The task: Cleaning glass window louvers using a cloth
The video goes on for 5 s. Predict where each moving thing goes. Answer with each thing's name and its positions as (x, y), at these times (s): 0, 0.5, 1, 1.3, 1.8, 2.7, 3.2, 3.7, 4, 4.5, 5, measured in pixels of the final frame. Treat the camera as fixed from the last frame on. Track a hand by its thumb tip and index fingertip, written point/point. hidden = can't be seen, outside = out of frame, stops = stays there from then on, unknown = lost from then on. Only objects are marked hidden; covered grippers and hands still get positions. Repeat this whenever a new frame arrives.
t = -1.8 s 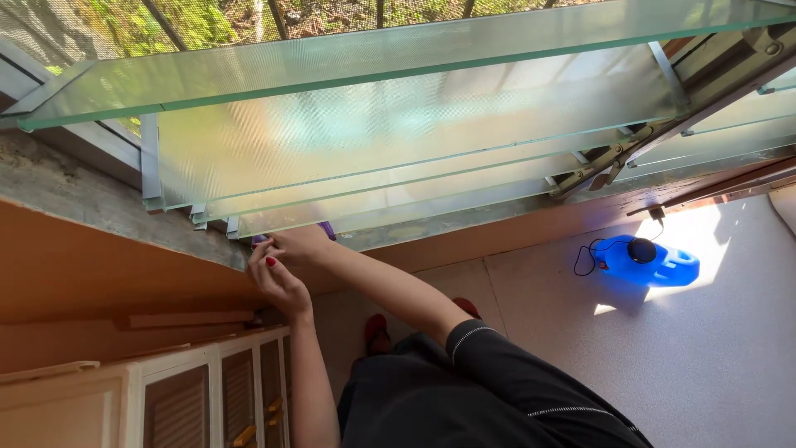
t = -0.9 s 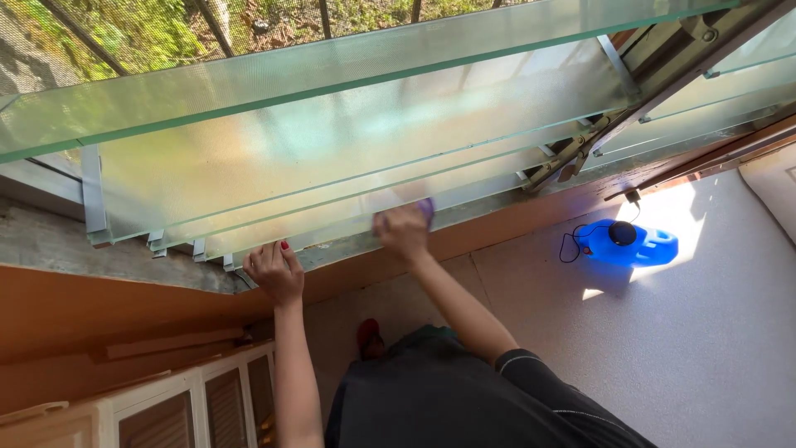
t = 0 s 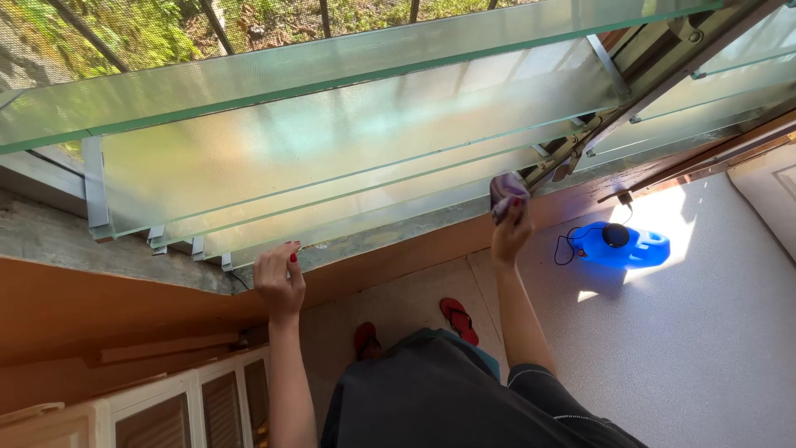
purple cloth: (507, 194) (347, 212) (520, 162) (417, 191) (356, 207) (383, 202) (317, 220) (459, 175) (459, 177) (477, 176) (296, 227)
left hand: (293, 254)/(300, 246) (302, 229)/(291, 215) (301, 231)/(293, 217) (297, 232)/(291, 216) (376, 221)/(357, 193) (403, 204)/(379, 193) (343, 216)/(327, 207) (456, 177)/(471, 160) (457, 174)/(472, 154) (480, 181)/(493, 157) (301, 216)/(300, 225)
right hand: (520, 199)/(502, 211) (312, 229)/(313, 209) (500, 157)/(502, 156) (394, 197)/(397, 184) (361, 225)/(353, 202) (504, 161)/(498, 153) (507, 160)/(500, 151) (498, 168)/(499, 154) (501, 163)/(499, 156) (509, 168)/(516, 150) (502, 180)/(500, 157)

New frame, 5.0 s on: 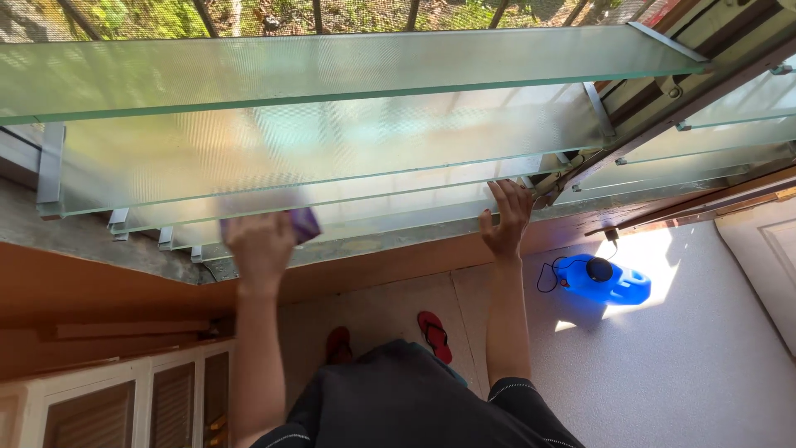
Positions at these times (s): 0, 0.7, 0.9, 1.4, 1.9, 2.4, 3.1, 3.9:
purple cloth: (274, 225) (460, 199) (374, 213) (304, 226) (446, 200) (211, 234) (465, 199) (306, 225)
left hand: (281, 215)/(278, 223) (484, 203)/(482, 185) (395, 212)/(391, 199) (332, 215)/(323, 214) (471, 202)/(465, 199) (234, 219)/(227, 234) (501, 192)/(491, 192) (334, 215)/(318, 229)
right hand: (489, 206)/(488, 183) (504, 200)/(499, 180) (504, 200)/(498, 179) (505, 199)/(499, 180) (503, 203)/(499, 181) stops

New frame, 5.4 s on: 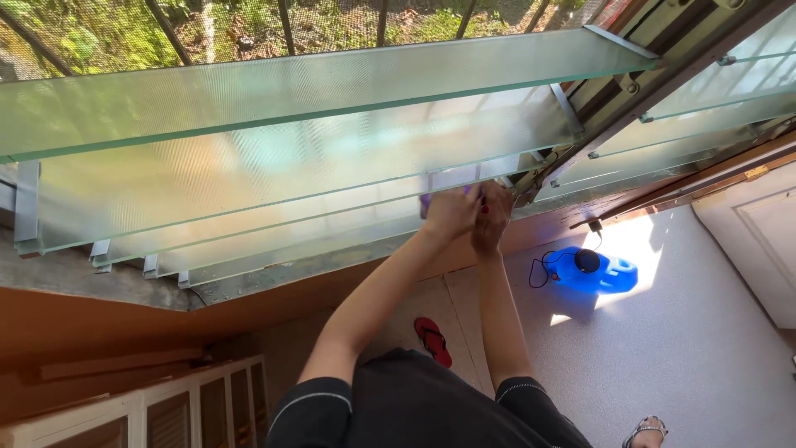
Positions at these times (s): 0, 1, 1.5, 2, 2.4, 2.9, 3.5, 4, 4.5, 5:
purple cloth: (450, 200) (319, 231) (414, 206) (198, 259) (252, 248) (423, 208) (249, 247) (352, 220) (402, 208) (218, 249)
left hand: (477, 203)/(477, 187) (351, 223)/(336, 218) (449, 201)/(430, 206) (216, 239)/(205, 245) (273, 233)/(265, 241) (451, 197)/(442, 207) (265, 227)/(254, 250) (379, 210)/(366, 221) (433, 201)/(418, 211) (238, 221)/(234, 242)
right hand: (487, 209)/(481, 182) (484, 199)/(474, 182) (482, 199)/(475, 181) (474, 196)/(470, 182) (480, 199)/(476, 180) (482, 199)/(478, 179) stops

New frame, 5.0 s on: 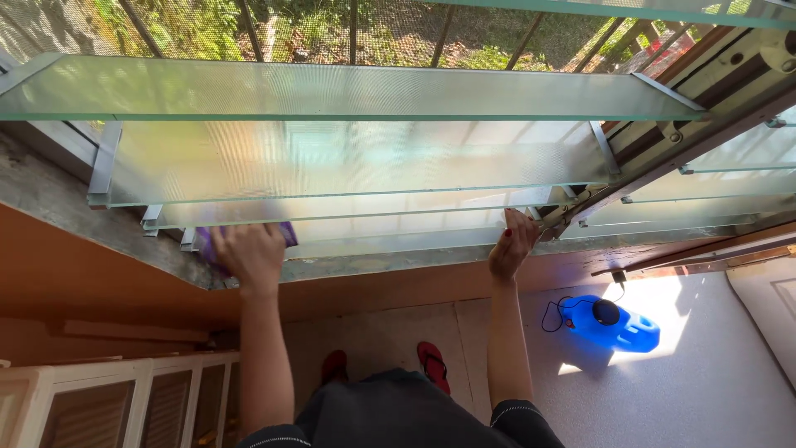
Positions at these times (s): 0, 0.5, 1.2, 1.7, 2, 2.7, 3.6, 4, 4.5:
purple cloth: (246, 239) (458, 223) (234, 239) (463, 225) (449, 226) (289, 240) (315, 237) (310, 238) (472, 226)
left hand: (269, 216)/(261, 235) (491, 214)/(481, 224) (254, 218)/(247, 232) (500, 221)/(490, 228) (483, 221)/(470, 226) (316, 245)/(307, 238) (349, 232)/(333, 225) (338, 233)/(326, 228) (503, 239)/(497, 215)

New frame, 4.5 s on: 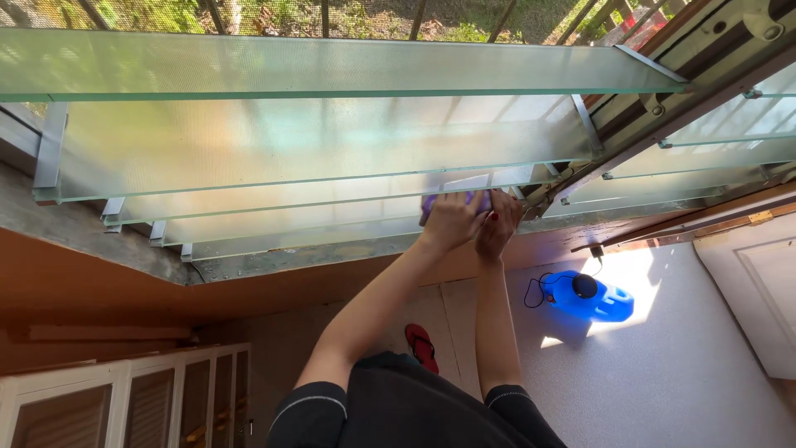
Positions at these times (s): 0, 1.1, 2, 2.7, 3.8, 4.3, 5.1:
purple cloth: (455, 204) (445, 206) (213, 232) (444, 210) (454, 208) (251, 230) (457, 210)
left hand: (486, 215)/(479, 191) (476, 212)/(464, 195) (230, 214)/(222, 224) (473, 213)/(466, 196) (486, 197)/(475, 205) (263, 216)/(261, 230) (487, 201)/(478, 203)

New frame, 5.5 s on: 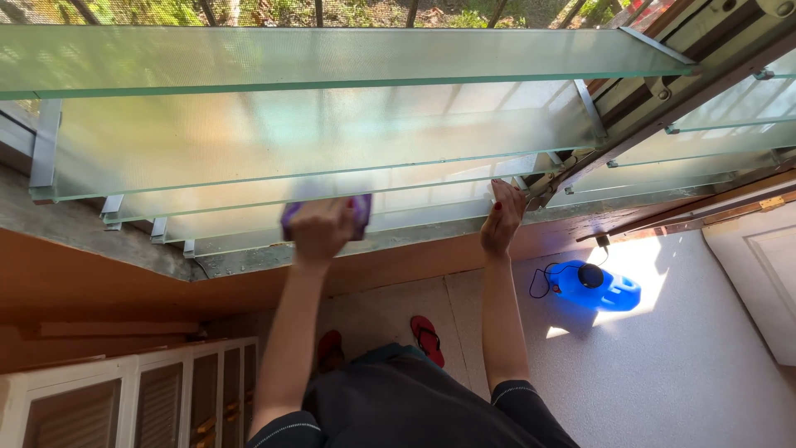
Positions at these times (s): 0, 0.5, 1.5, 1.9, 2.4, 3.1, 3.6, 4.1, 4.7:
purple cloth: (327, 215) (235, 225) (380, 208) (202, 230) (352, 213) (371, 210) (253, 227) (469, 198) (304, 221)
left hand: (349, 206)/(344, 203) (249, 211)/(246, 228) (406, 198)/(398, 204) (217, 211)/(214, 232) (380, 197)/(374, 212) (397, 203)/(395, 202) (288, 225)/(264, 207) (491, 205)/(496, 177) (226, 232)/(223, 209)
right hand: (499, 206)/(490, 181) (502, 205)/(493, 180) (500, 208)/(494, 181) (502, 205)/(493, 179) (504, 205)/(496, 180) (501, 207)/(493, 182) (500, 204)/(493, 183) (504, 212)/(503, 190) (274, 243)/(300, 213)

